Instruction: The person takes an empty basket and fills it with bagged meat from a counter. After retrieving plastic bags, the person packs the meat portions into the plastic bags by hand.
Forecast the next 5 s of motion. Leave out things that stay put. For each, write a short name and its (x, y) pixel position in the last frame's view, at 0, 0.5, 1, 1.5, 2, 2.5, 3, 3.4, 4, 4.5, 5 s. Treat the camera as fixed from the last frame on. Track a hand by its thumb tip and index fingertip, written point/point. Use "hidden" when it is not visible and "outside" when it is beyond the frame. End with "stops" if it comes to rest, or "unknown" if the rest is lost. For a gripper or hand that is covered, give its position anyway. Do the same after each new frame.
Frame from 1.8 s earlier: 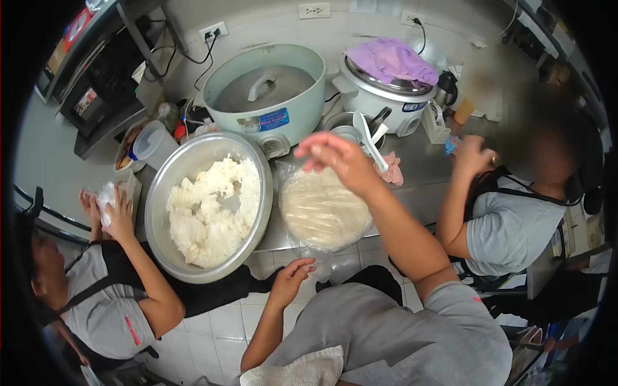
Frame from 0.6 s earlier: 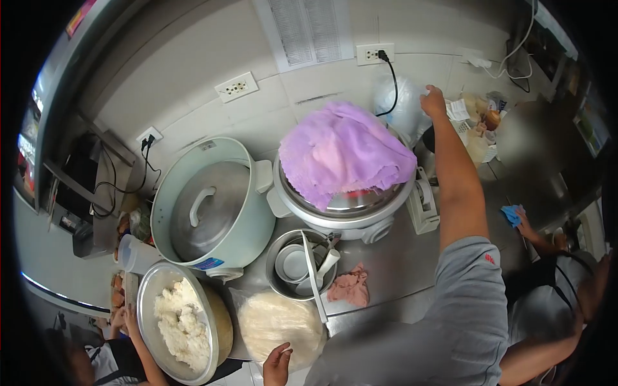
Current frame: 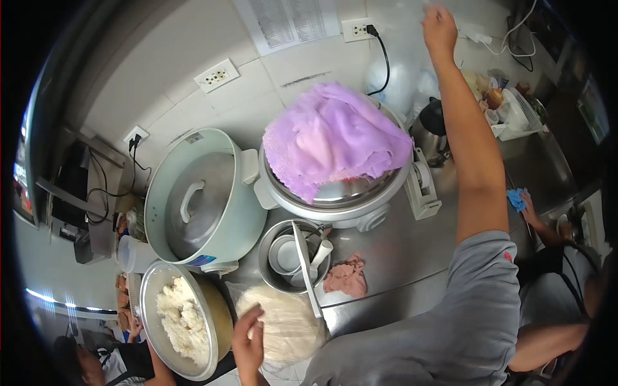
bunch of clear plastic bags: (406, 48) (250, 217) (244, 313) (227, 303) (235, 298) (241, 278) (229, 264) (230, 290) (231, 290) (229, 293) (216, 262)
left hand: (261, 322)/(259, 311) (257, 272)/(248, 257) (241, 325)/(219, 315) (230, 321)/(219, 311) (245, 322)/(235, 313) (250, 299)/(237, 283) (233, 292)/(222, 280) (222, 310)/(212, 301) (219, 309)/(209, 301) (217, 313)/(208, 306) (217, 286)/(182, 272)
right hand: (425, 10)/(424, 12) (365, 96)/(349, 86) (406, 58)/(406, 54) (412, 28)/(408, 30) (407, 45)/(411, 45) (314, 50)/(310, 45) (383, 35)/(384, 33) (403, 55)/(405, 52) (410, 51)/(413, 47) (407, 38)/(411, 36) (313, 83)/(314, 68)

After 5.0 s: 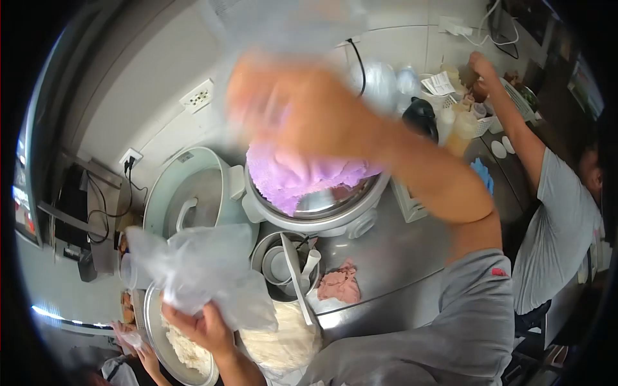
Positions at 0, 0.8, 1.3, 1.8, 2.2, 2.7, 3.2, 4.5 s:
bunch of clear plastic bags: (203, 275) (221, 308) (203, 282) (213, 267) (203, 301) (193, 306) outside outside
single clear plastic bag: hidden hidden hidden hidden hidden (377, 32) (171, 380) outside
left hand: (204, 298)/(173, 285) (200, 331)/(190, 321) (210, 317)/(196, 307) (221, 316)/(204, 302) (209, 334)/(194, 325) (206, 343)/(193, 335) outside outside
right hand: (252, 112)/(253, 97) (378, 46)/(384, 45) outside (330, 51)/(327, 44) (379, 56)/(380, 57) outside outside outside

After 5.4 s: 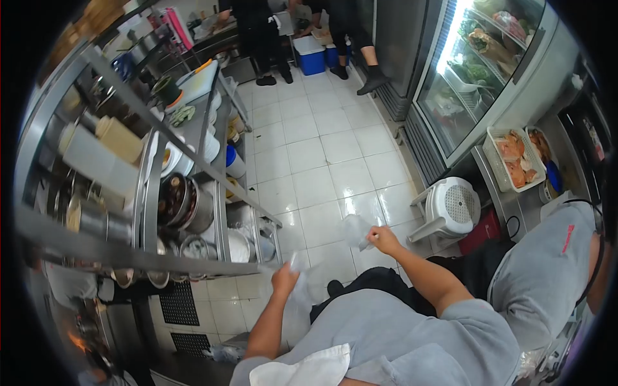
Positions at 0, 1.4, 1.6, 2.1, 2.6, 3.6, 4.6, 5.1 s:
bunch of clear plastic bags: (295, 294) (351, 63) (356, 57) (384, 40) (393, 46) (386, 46) (330, 23) (311, 18)
left hand: (298, 271)/(291, 267) (366, 58)/(364, 58) (371, 51)/(369, 50) (382, 45)/(370, 37) (394, 51)/(386, 45) (388, 48)/(388, 51) (332, 23)/(331, 25) (310, 14)/(305, 15)
right hand: (368, 238)/(370, 236) (355, 79)/(359, 76) (362, 63)/(365, 65) (381, 55)/(379, 55) (387, 50)/(384, 50) (389, 54)/(388, 56) (331, 20)/(327, 21) (312, 25)/(307, 29)

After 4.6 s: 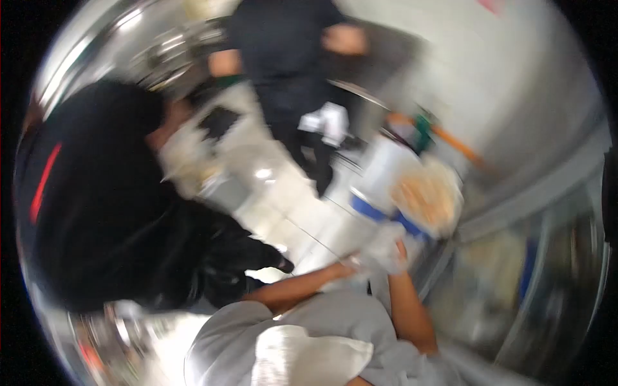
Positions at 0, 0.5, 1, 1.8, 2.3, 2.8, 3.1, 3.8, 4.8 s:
bunch of clear plastic bags: (375, 251) (322, 224) (301, 258) (347, 237) (341, 210) (333, 197) (337, 190) (359, 170) (370, 175)
single clear plastic bag: hidden hidden hidden hidden hidden (407, 234) (410, 217) (426, 212) (429, 208)
white plastic basket of bagged meat: (427, 198) (427, 198) (427, 198) (427, 198) (427, 198) (427, 198) (427, 198) (412, 177) (410, 181)
left hand: (367, 265)/(371, 256) (330, 211)/(321, 199) (311, 265)/(299, 257) (350, 251)/(341, 257) (344, 219)/(344, 224) (337, 201)/(332, 202) (342, 195)/(335, 195) (360, 175)/(355, 170) (371, 177)/(364, 173)
right hand: (396, 235)/(386, 230) (343, 212)/(335, 206) (353, 210)/(351, 216) (382, 206)/(383, 206) (406, 227)/(412, 225) (403, 233)/(406, 233) (407, 214)/(409, 217) (421, 207)/(423, 209) (427, 206)/(430, 208)

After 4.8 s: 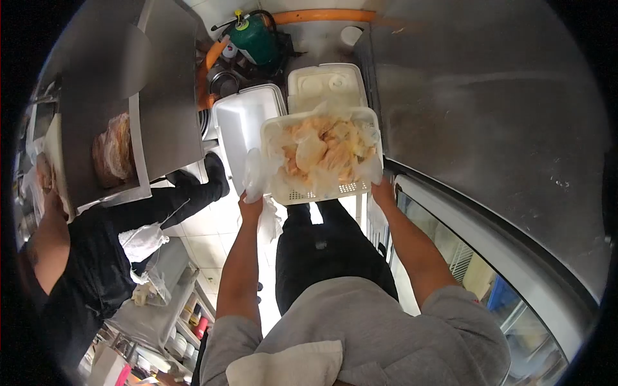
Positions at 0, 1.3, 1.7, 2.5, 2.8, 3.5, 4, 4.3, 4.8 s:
bunch of clear plastic bags: (257, 183) (270, 199) (269, 208) (267, 289) (257, 315) (234, 341) (225, 339) (218, 343) (234, 363)
single clear plastic bag: (374, 179) (364, 148) (359, 155) (295, 212) (245, 263) (180, 296) (172, 294) (178, 311) (189, 336)
white plastic basket of bagged meat: (322, 154) (308, 170) (305, 178) (271, 247) (255, 282) (212, 317) (201, 312) (200, 321) (212, 346)
left hand: (262, 190)/(248, 187) (269, 200)/(265, 196) (263, 207)/(254, 203) (267, 293)/(264, 291) (259, 318)/(260, 314) (234, 343)/(236, 341) (222, 339)/(223, 338) (217, 344)/(217, 342) (231, 362)/(228, 359)
right hand: (370, 178)/(375, 172) (356, 143)/(368, 141) (345, 152)/(352, 146) (273, 221)/(273, 202) (247, 275)/(246, 255) (182, 302)/(179, 291) (174, 300)/(172, 289) (177, 316)/(175, 306) (192, 339)/(189, 331)

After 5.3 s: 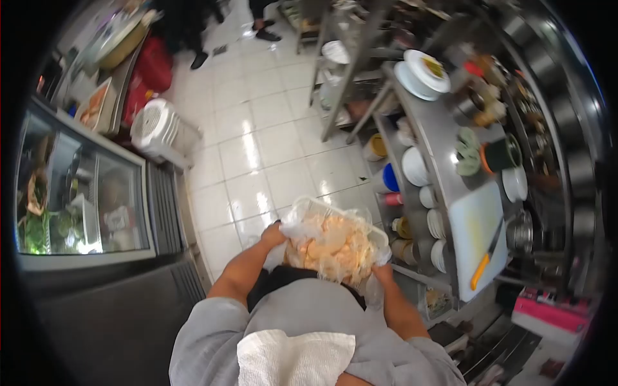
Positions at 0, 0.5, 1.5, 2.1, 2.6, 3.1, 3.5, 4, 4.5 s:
bunch of clear plastic bags: (293, 234) (233, 174) (173, 132) (153, 144) (164, 160) (150, 152) (135, 138) (85, 65) (88, 108)
single clear plastic bag: (379, 268) (340, 174) (238, 77) (183, 78) (160, 90) (159, 95) (165, 79) (153, 71) (150, 62)
white plastic basket of bagged meat: (334, 243) (284, 167) (203, 106) (166, 114) (162, 124) (155, 125) (150, 122) stops
left hand: (292, 232)/(285, 227) (232, 168)/(228, 169) (171, 132)/(169, 137) (152, 144)/(149, 148) (159, 160)/(157, 170) (145, 152)/(143, 158) (137, 134)/(134, 141) (79, 72)/(71, 76) (89, 101)/(78, 113)
right hand: (372, 263)/(378, 262) (331, 168)/(339, 166) (228, 79)/(235, 78) (175, 82)/(179, 82) (152, 97)/(156, 96) (148, 102)/(151, 101) (159, 83)/(163, 84) (144, 78)/(147, 79) (146, 65)/(148, 67)

